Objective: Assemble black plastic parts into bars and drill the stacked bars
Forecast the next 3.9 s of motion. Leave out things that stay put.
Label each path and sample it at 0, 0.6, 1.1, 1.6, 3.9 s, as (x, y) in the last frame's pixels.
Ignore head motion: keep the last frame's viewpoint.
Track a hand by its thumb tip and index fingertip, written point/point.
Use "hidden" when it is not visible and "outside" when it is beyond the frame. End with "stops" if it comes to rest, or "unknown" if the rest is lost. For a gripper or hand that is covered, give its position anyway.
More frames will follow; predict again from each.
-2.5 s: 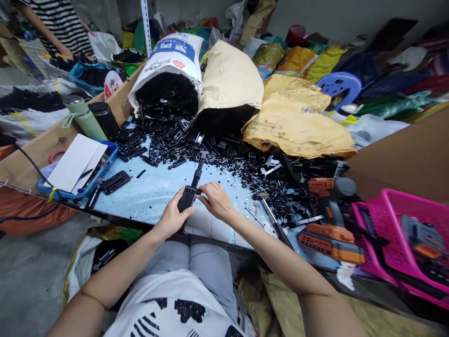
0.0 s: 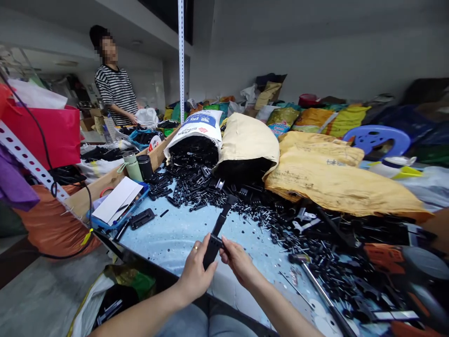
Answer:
black hinged plastic bar assembly: (216, 237) (220, 272) (202, 291) outside hidden
left hand: (214, 263)/(210, 234) (203, 268)/(203, 276) (190, 281)/(180, 289) outside/(185, 331) unknown
right hand: (222, 235)/(222, 252) (233, 281)/(247, 270) (225, 302)/(239, 298) (197, 321)/(181, 288) (230, 282)/(227, 279)

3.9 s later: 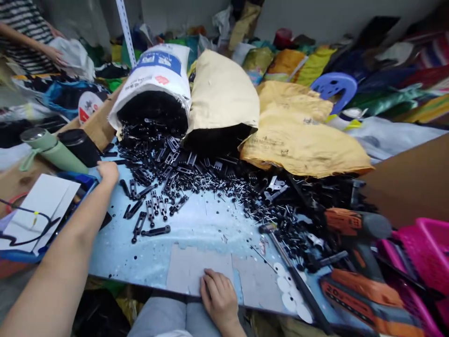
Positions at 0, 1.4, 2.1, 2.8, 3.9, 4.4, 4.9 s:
black plastic channel bar: hidden (211, 275) (215, 276) (212, 288) (215, 282) (213, 291) (211, 292)
short black ball-ended link: hidden (169, 244) (179, 260) (188, 261) (194, 269) (193, 279) (190, 279)
right hand: (205, 280)/(202, 278) (214, 283)/(214, 262) (218, 286)/(214, 263) (207, 276)/(199, 250) (206, 266)/(205, 243) (204, 275)/(203, 251) (200, 274)/(198, 252)

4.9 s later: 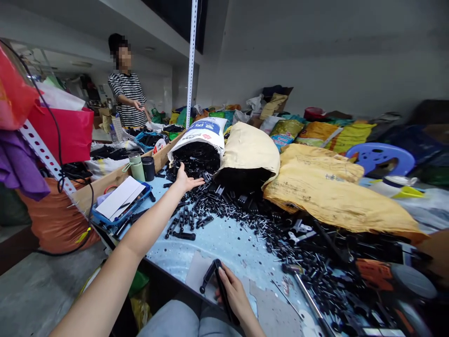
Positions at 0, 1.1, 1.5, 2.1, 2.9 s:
black plastic channel bar: (226, 293) (224, 251) (212, 267) (213, 267) (207, 270)
short black ball-ended link: (208, 276) (201, 273) (199, 272) (202, 281) (195, 279)
left hand: (182, 161)/(185, 174) (217, 254)/(225, 242) (200, 256)/(195, 246) (215, 267)/(222, 264) unknown
right hand: (219, 268)/(218, 261) (222, 265)/(228, 243) (224, 256)/(223, 244) (303, 220)/(313, 228) (258, 260)/(260, 256)

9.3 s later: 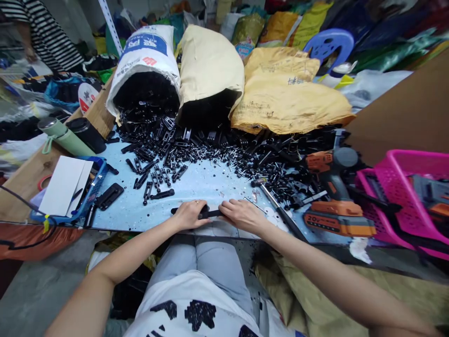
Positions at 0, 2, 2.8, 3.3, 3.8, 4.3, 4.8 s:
black plastic channel bar: (199, 213) (202, 212) (200, 211) (200, 212) (204, 214) (205, 217) (233, 276)
flat black plastic strip: (215, 213) (210, 219) (210, 216) (211, 217) (217, 217) (224, 222) hidden
left hand: (211, 224)/(206, 209) (184, 207)/(186, 204) (184, 208)/(186, 204) (191, 214)/(189, 201) (216, 225)/(212, 211) (214, 226)/(210, 211) (205, 272)/(230, 259)
right hand: (219, 217)/(223, 213) (225, 215)/(223, 213) (218, 210)/(217, 211) (220, 211)/(216, 210) (221, 220)/(215, 214) (223, 225)/(226, 213) (225, 253)/(208, 235)

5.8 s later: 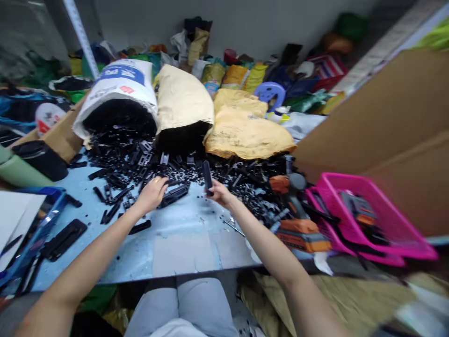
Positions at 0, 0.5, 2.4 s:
black plastic channel bar: (208, 179) (207, 237) (181, 243)
short black ball-ended link: hidden (171, 247) (171, 263)
left hand: (167, 184)/(170, 178) (174, 245)/(172, 245) (175, 243)/(182, 234)
right hand: (210, 187)/(207, 181) (202, 237)/(202, 232) unknown

